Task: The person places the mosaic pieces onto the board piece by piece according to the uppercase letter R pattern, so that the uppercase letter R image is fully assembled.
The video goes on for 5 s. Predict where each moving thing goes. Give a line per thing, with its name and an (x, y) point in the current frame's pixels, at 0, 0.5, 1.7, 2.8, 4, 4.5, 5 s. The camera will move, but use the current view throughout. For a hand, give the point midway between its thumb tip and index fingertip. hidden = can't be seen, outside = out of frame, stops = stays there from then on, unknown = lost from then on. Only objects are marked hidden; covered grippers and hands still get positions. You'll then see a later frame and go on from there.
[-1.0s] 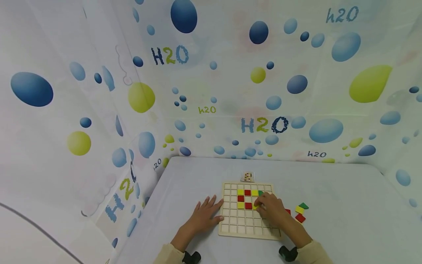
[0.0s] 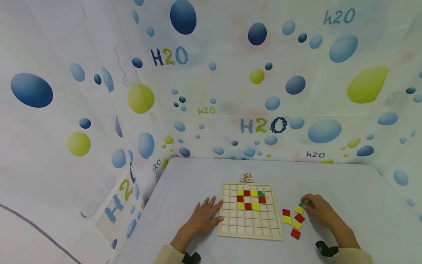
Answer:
green quarter-circle tile: (303, 204) (291, 198) (271, 204) (264, 205) stops
right hand: (297, 204) (283, 198) (262, 206) (256, 209) (291, 212) (279, 208) (277, 206)

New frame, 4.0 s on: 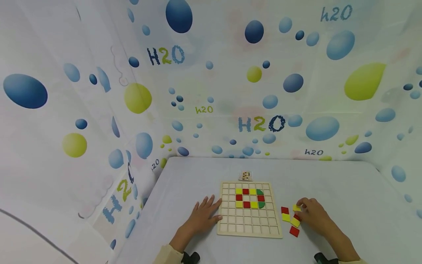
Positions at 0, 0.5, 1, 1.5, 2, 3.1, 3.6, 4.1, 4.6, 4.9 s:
red square tile: (285, 210) (284, 210) (283, 207) (284, 204) (283, 201) (240, 211) stops
yellow square tile: (286, 218) (286, 218) (286, 218) (286, 218) (286, 218) (286, 218) (286, 218) (286, 217) (286, 216) (282, 209)
right hand: (290, 210) (277, 207) (276, 204) (276, 206) (274, 203) (233, 214) (233, 214) (250, 212) (278, 217) (275, 210)

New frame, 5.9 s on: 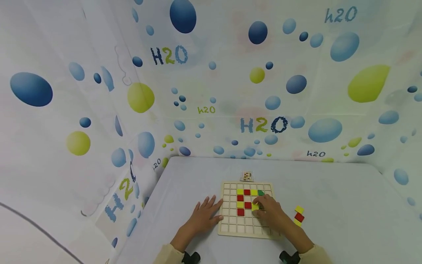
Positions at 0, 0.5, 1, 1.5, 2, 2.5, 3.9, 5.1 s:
yellow square tile: (256, 208) (249, 213) stops
yellow square tile: (299, 210) (299, 210) (299, 210) (299, 210) (299, 210) (297, 206) (257, 206) (241, 219)
right hand: (248, 209) (240, 215) (242, 215) (247, 217) (285, 208) (290, 206) (250, 207) (236, 221)

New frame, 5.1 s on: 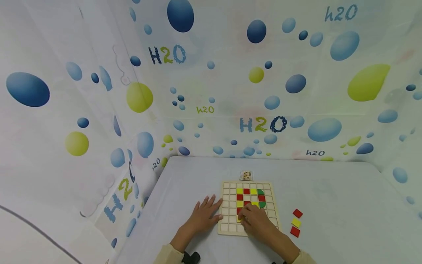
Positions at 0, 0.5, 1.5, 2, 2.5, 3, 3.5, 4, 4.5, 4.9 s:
red square tile: (297, 213) (297, 213) (298, 208) (288, 206) (261, 213) (257, 217) stops
right hand: (234, 221) (235, 221) (288, 209) (279, 208) (253, 214) (248, 221) (248, 222) (260, 220) (284, 232) (286, 231)

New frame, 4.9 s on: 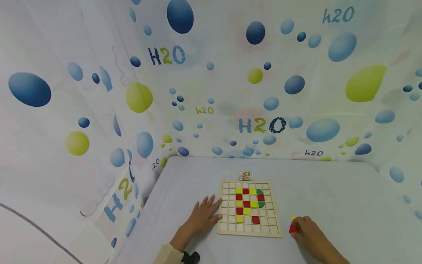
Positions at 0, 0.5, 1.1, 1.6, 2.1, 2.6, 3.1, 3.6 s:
red square tile: (293, 229) (277, 221) (240, 227) stops
yellow square tile: (294, 219) (294, 219) (294, 219) (294, 219) (294, 219) (294, 219) (295, 218) (284, 217)
right hand: (285, 231) (269, 222) (232, 230) (233, 230) (236, 230) (279, 217) (287, 219) (277, 218)

